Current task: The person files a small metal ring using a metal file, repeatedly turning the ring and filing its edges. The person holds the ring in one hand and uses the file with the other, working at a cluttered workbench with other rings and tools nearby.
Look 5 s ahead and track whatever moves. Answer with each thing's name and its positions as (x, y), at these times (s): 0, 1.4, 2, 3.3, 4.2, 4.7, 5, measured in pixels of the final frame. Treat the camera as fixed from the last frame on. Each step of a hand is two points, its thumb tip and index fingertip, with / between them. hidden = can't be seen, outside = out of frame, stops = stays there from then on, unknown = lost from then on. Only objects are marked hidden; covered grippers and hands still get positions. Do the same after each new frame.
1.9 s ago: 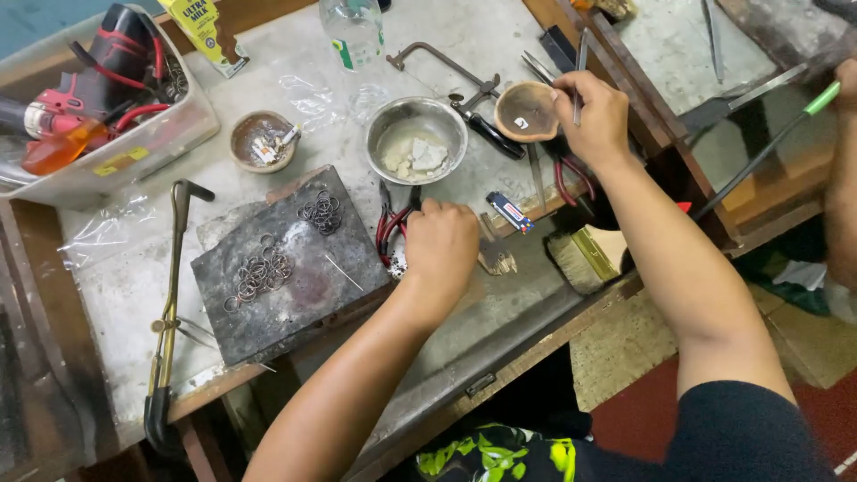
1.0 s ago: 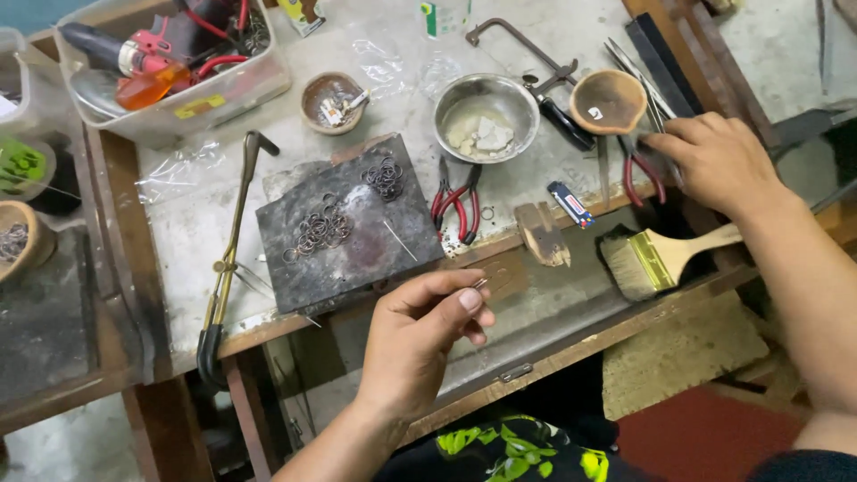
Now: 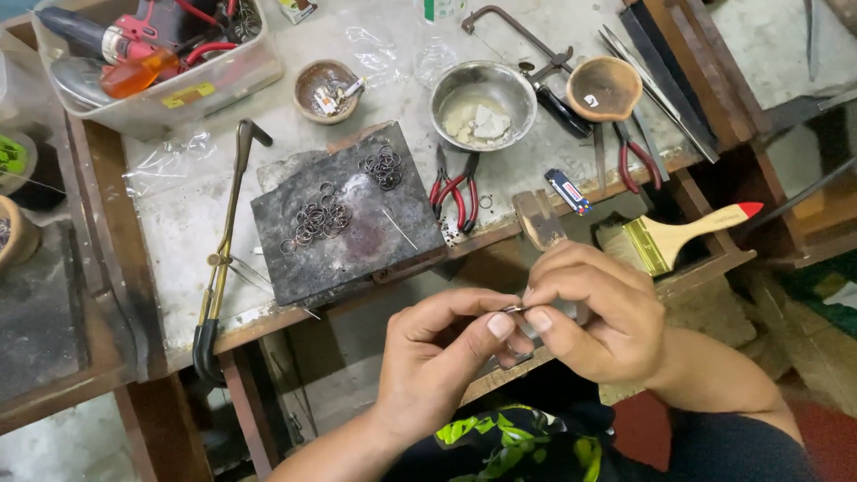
empty spouted clay bowl with label: (604, 90) (604, 90) (604, 90) (604, 90) (604, 90) (580, 140) (562, 140)
wooden workbench drawer: (482, 297) (482, 297) (482, 297) (477, 309) (482, 321) stops
left hand: (508, 324)/(519, 311) (511, 333)/(516, 327) (503, 308)/(512, 305) (529, 316)/(529, 313) (519, 325)/(521, 329) (514, 321)/(514, 326) (508, 319)/(508, 322)
right hand: (535, 311)/(528, 299) (537, 309)/(522, 305) (610, 240)/(592, 238) (548, 370)/(547, 353) (654, 110)/(652, 118) (619, 140)/(605, 126) (585, 94)/(592, 98)

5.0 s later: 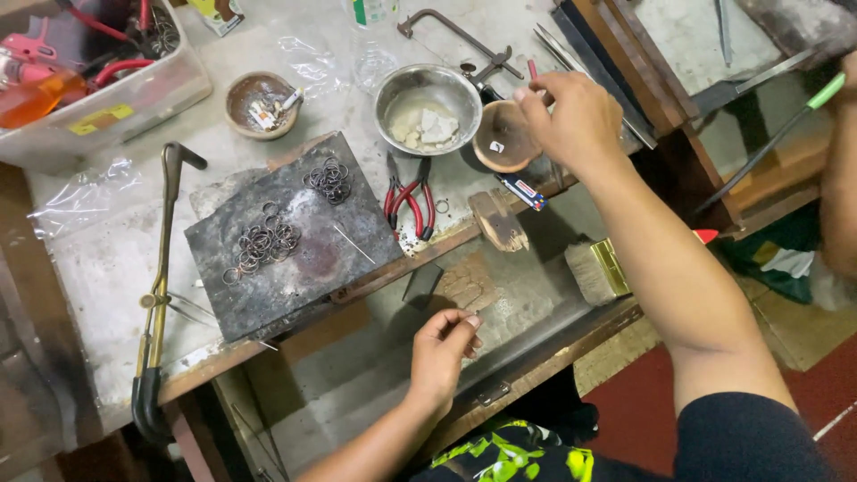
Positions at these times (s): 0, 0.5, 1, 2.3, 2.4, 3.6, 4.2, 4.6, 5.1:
small metal ring: (477, 317) (473, 316) (477, 315) (511, 256) (507, 254) stops
red-handled metal file: (534, 75) (534, 75) (534, 75) (662, 204) (613, 249) (560, 274) (529, 257) (521, 253) (521, 255)
steel bowl with white lumps: (427, 111) (426, 106) outside hidden hidden hidden hidden hidden hidden
left hand: (475, 321)/(475, 323) (472, 320)/(472, 324) (475, 318)/(477, 321) (505, 262)/(505, 263) (503, 258)/(500, 257) (504, 258)/(502, 257) (493, 250)/(490, 245) (495, 253)/(494, 245) (499, 254)/(494, 249)
right hand: (523, 88)/(531, 92) (465, 80)/(471, 93) outside (672, 208)/(668, 209) (623, 270)/(609, 269) (563, 305)/(559, 272) (537, 286)/(529, 265) (529, 289)/(522, 265) (524, 288)/(518, 264)

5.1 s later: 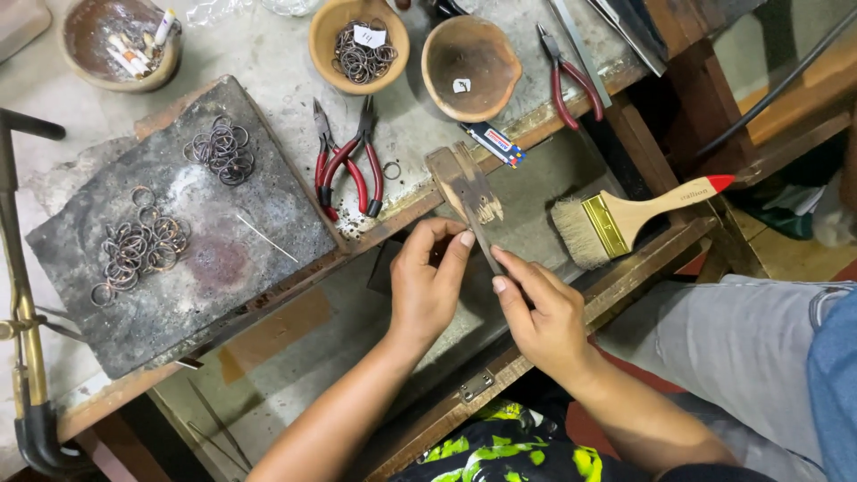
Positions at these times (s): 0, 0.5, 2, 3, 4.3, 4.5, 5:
small metal ring: (470, 232) (499, 255) (483, 237) (487, 240) (485, 239) (482, 233) (479, 227)
red-handled metal file: (489, 252) (529, 252) (491, 237) (498, 249) (493, 242) (500, 235) (490, 215)
left hand: (468, 234)/(461, 227) (498, 258)/(493, 251) (479, 237)/(479, 232) (482, 237)/(479, 234) (481, 239)/(480, 235) (480, 235)/(483, 233) (477, 232)/(481, 230)
right hand: (499, 276)/(490, 248) (506, 250)/(497, 242) (506, 270)/(493, 242) (512, 276)/(500, 248) (504, 266)/(494, 235) (515, 261)/(507, 229) (501, 245)/(492, 213)

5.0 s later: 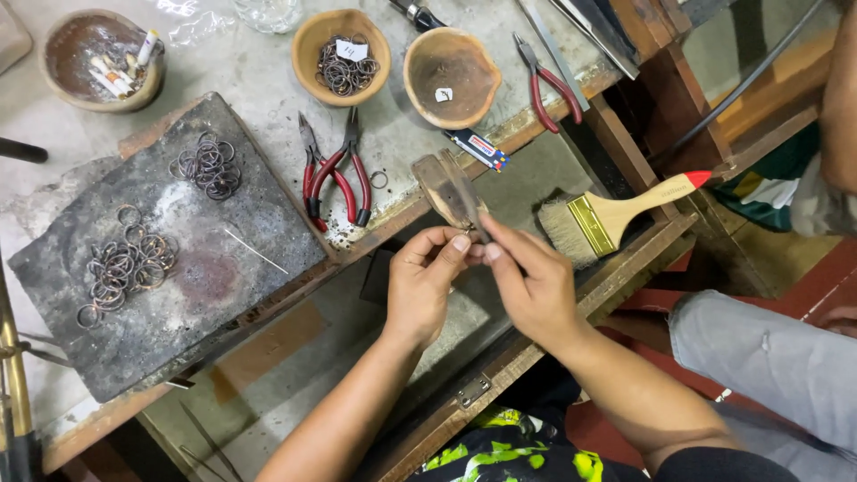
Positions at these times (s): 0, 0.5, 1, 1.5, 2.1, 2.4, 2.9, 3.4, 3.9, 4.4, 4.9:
small metal ring: (467, 232) (467, 232) (466, 237) (470, 238) (473, 241) (484, 251) (516, 290) (515, 291) (512, 292) (506, 289) (509, 281)
red-handled metal file: (477, 218) (477, 226) (480, 250) (472, 224) (478, 227) (508, 247) (532, 272) (534, 268) (551, 267) (545, 267) (534, 256)
left hand: (466, 236)/(469, 234) (463, 234)/(465, 233) (464, 236)/(464, 232) (469, 238)/(467, 233) (474, 243)/(472, 236) (481, 259)/(479, 253) (514, 303)/(505, 293) (514, 307)/(507, 297) (504, 305)/(509, 295) (501, 294)/(514, 304) (513, 297)/(507, 290)
right hand: (490, 247)/(479, 216) (496, 252)/(482, 222) (499, 273)/(483, 245) (488, 249)/(474, 222) (496, 251)/(481, 222) (525, 265)/(513, 230) (529, 297)/(520, 294) (525, 293)/(521, 298) (530, 290)/(524, 286) (523, 285)/(520, 295) (516, 267)/(504, 269)

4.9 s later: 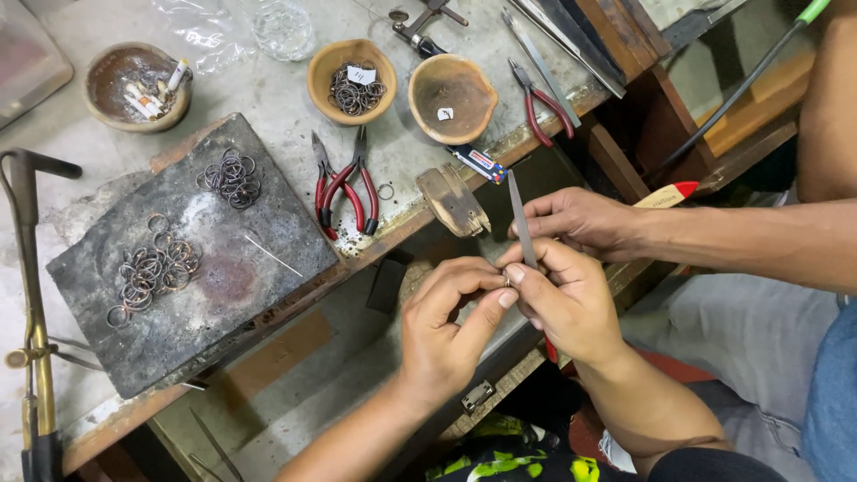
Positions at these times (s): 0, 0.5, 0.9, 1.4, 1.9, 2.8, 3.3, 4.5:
small metal ring: (506, 280) (474, 256) (490, 238) (493, 238) (492, 238) (459, 239) (459, 239) hidden
red-handled metal file: (529, 257) (574, 235) (545, 244) (534, 252) (523, 249) (507, 265) (477, 258) (518, 270)
left hand: (510, 293)/(504, 286) (470, 265)/(467, 262) (490, 245)/(491, 243) (496, 244)/(491, 239) (491, 239)/(491, 235) (453, 241)/(452, 239) (458, 239)/(457, 235) (453, 252)/(459, 245)
right hand: (512, 268)/(502, 270) (562, 241)/(540, 228) (552, 259)/(532, 237) (535, 259)/(523, 232) (523, 260)/(512, 235) (515, 280)/(504, 249) (483, 282)/(476, 250) (521, 277)/(518, 241)

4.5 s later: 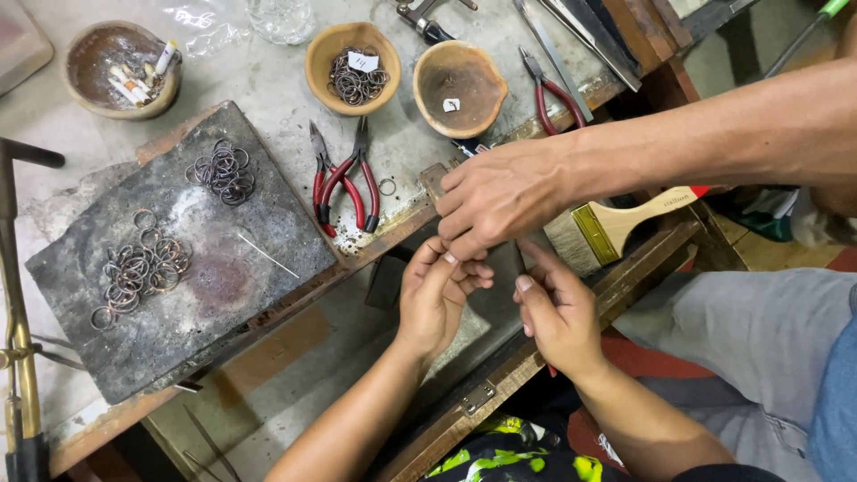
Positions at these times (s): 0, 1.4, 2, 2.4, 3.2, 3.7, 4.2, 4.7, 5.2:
red-handled metal file: (522, 273) (505, 275) (505, 283) (499, 263) (481, 220) (485, 226) (485, 247) (479, 240) (472, 237)
left hand: (454, 253)/(461, 245) (462, 240)/(465, 242) (460, 239)/(465, 243) (461, 237)/(466, 243) (458, 241)/(464, 243) (457, 242)/(465, 240) (458, 237)/(467, 240) stops
right hand: (526, 280)/(523, 243) (515, 295)/(509, 259) (514, 303)/(504, 269) (499, 275)/(484, 244) (473, 242)/(478, 214) (477, 247)/(478, 210) (506, 259)/(482, 241) (508, 257)/(481, 237) (499, 250)/(470, 233)

